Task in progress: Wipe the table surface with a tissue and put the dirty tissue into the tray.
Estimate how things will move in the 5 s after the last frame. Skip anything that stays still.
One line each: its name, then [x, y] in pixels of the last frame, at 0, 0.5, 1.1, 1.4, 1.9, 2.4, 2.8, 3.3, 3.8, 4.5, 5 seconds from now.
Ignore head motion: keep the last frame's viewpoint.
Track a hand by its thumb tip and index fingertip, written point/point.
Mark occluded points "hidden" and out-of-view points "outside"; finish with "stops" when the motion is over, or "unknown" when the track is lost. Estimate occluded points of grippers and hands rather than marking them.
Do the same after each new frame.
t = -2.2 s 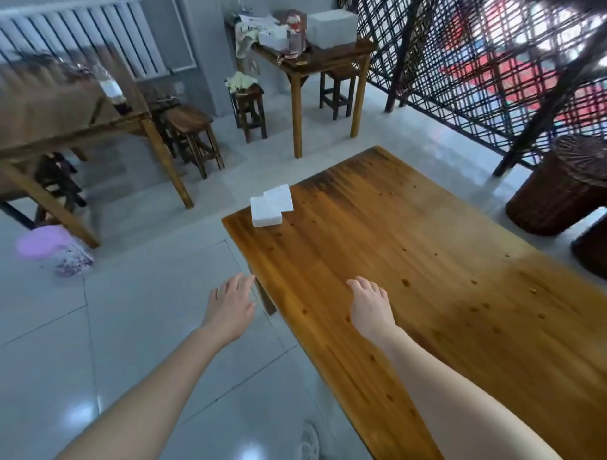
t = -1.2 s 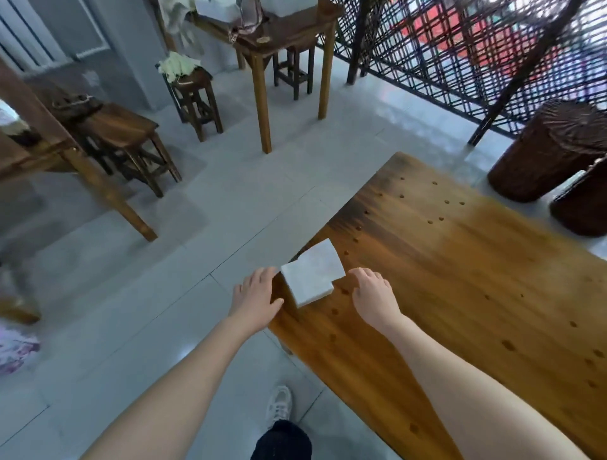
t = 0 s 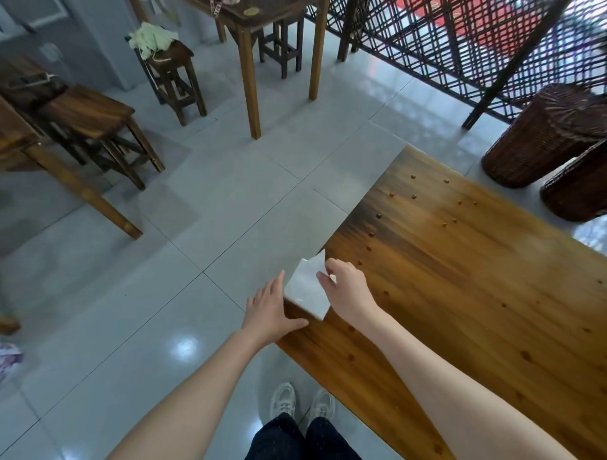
white tissue pack in plastic wrap: [305, 294] [303, 308] [310, 306] [307, 301] [318, 281] stops
white tissue sheet: [317, 267] [312, 281] [330, 277] [346, 277] [393, 328] [380, 343] [371, 345] [372, 345] [355, 361] [347, 326] [343, 335]
left hand: [309, 318]/[280, 269] [325, 330]/[273, 279] [318, 326]/[290, 284] [317, 318]/[288, 277] [321, 311]/[293, 260] [310, 339]/[298, 298] [317, 358]/[310, 317] [321, 357]/[321, 317] stops
right hand: [320, 269]/[321, 277] [314, 281]/[317, 292] [335, 275]/[336, 282] [371, 262]/[372, 272] [404, 316]/[403, 330] [386, 343]/[389, 352] [378, 362]/[373, 333] [367, 360]/[365, 335] [356, 382]/[352, 348] [356, 343]/[345, 312] [357, 364]/[338, 329]

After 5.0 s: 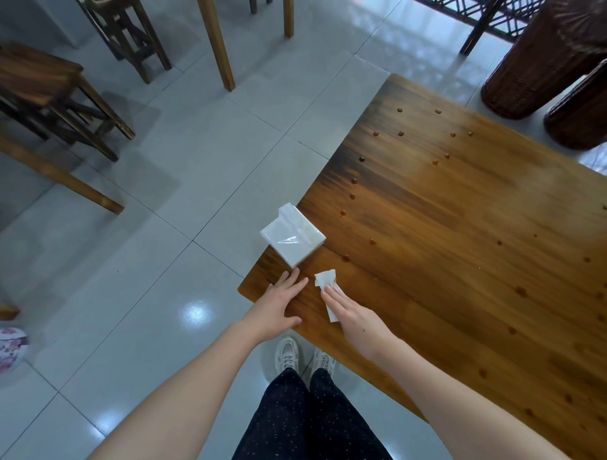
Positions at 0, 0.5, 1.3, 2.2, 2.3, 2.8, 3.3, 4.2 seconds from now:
white tissue sheet: [328, 289] [336, 281] [357, 264] [353, 269] [355, 271] [350, 265] [376, 242] [358, 196]
left hand: [304, 316]/[306, 272] [303, 315]/[306, 272] [302, 314]/[306, 271] [324, 302]/[328, 260] [325, 300]/[327, 258] [332, 284]/[335, 243] [339, 236]/[344, 206] [315, 190]/[326, 169]
right hand: [344, 317]/[321, 284] [350, 297]/[330, 264] [374, 275]/[352, 246] [356, 290]/[343, 265] [355, 289]/[343, 270] [356, 275]/[338, 256] [386, 243]/[381, 242] [363, 197]/[361, 197]

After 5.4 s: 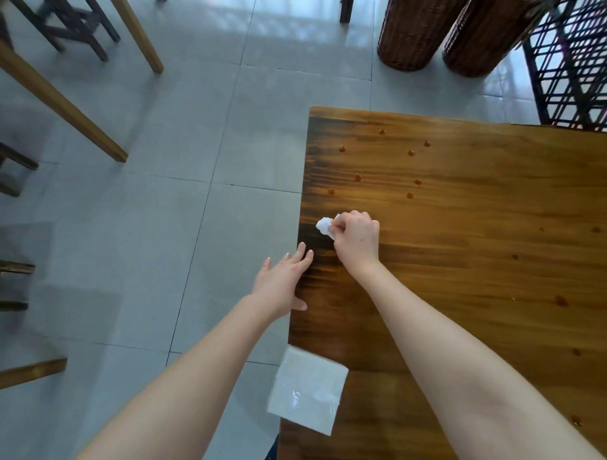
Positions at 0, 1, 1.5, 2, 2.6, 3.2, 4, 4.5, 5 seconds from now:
white tissue sheet: [326, 227] [338, 179] [352, 175] [321, 189] [336, 177] [354, 169] [368, 127] [356, 154] [436, 141]
left hand: [303, 303]/[311, 247] [324, 246]/[319, 190] [325, 235]/[325, 180] [323, 234]/[310, 174] stops
right hand: [334, 222]/[333, 224] [345, 172]/[347, 174] [361, 169]/[362, 172] [329, 184]/[329, 190] [342, 170]/[341, 173] [360, 166]/[360, 168] [377, 123]/[375, 125] [363, 150]/[362, 150] [443, 140]/[443, 140]

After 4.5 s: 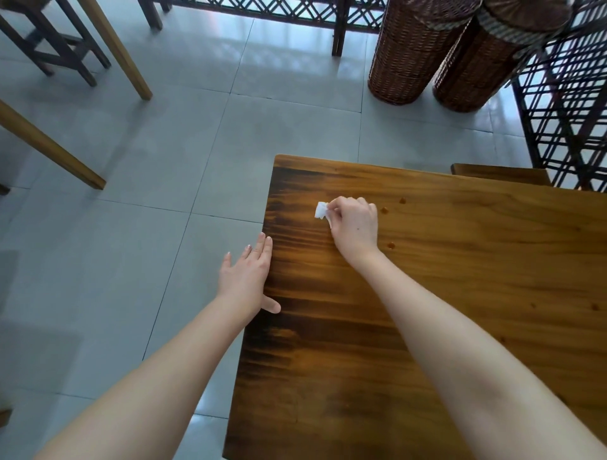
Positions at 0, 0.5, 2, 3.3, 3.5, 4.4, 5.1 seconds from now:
white tissue sheet: [322, 211] [413, 197] [392, 250] outside outside outside outside
left hand: [281, 305]/[269, 233] [280, 306]/[268, 233] [279, 306]/[269, 234] [320, 442]/[320, 368] outside/[348, 401] outside outside
right hand: [330, 207]/[330, 206] [421, 197]/[420, 196] [402, 250]/[401, 247] outside outside outside outside

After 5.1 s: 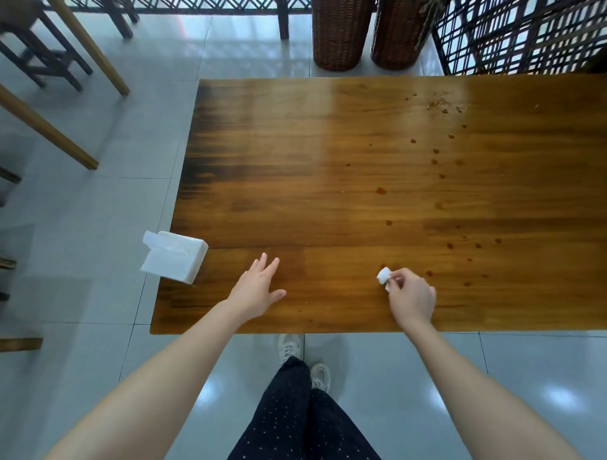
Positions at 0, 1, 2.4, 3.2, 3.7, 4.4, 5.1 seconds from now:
white tissue sheet: [384, 277] [387, 259] [302, 244] [382, 230] [399, 195] [372, 193] [360, 197]
left hand: [286, 288]/[277, 252] [289, 247]/[291, 217] [249, 248]/[245, 221] [312, 226]/[307, 198] [318, 209]/[311, 181] [309, 205]/[309, 174] [306, 209]/[309, 174]
right hand: [394, 277]/[390, 278] [397, 258]/[393, 260] [308, 239]/[308, 244] [392, 226]/[390, 230] [408, 191]/[405, 193] [381, 192]/[373, 180] [364, 195]/[364, 195]

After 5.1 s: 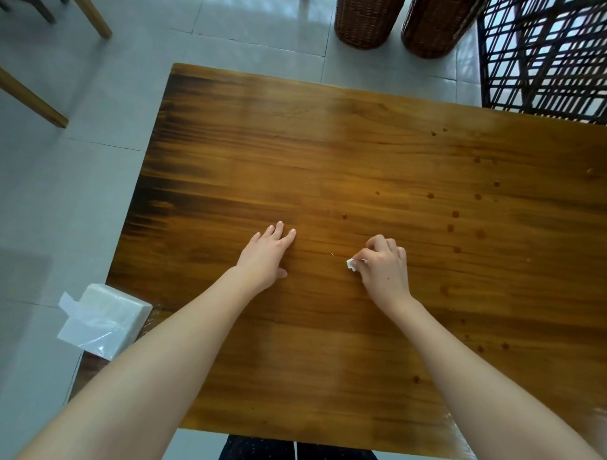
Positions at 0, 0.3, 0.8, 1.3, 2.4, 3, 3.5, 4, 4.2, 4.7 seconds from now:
white tissue sheet: [352, 264] [327, 256] [372, 282] [443, 375] outside outside outside outside outside hidden
left hand: [284, 267]/[294, 222] [283, 267]/[294, 222] [284, 272]/[298, 232] [323, 313]/[349, 275] outside outside outside outside outside outside
right hand: [357, 262]/[358, 261] [333, 253]/[335, 255] [378, 280]/[379, 280] [454, 374]/[451, 374] outside outside outside outside outside outside

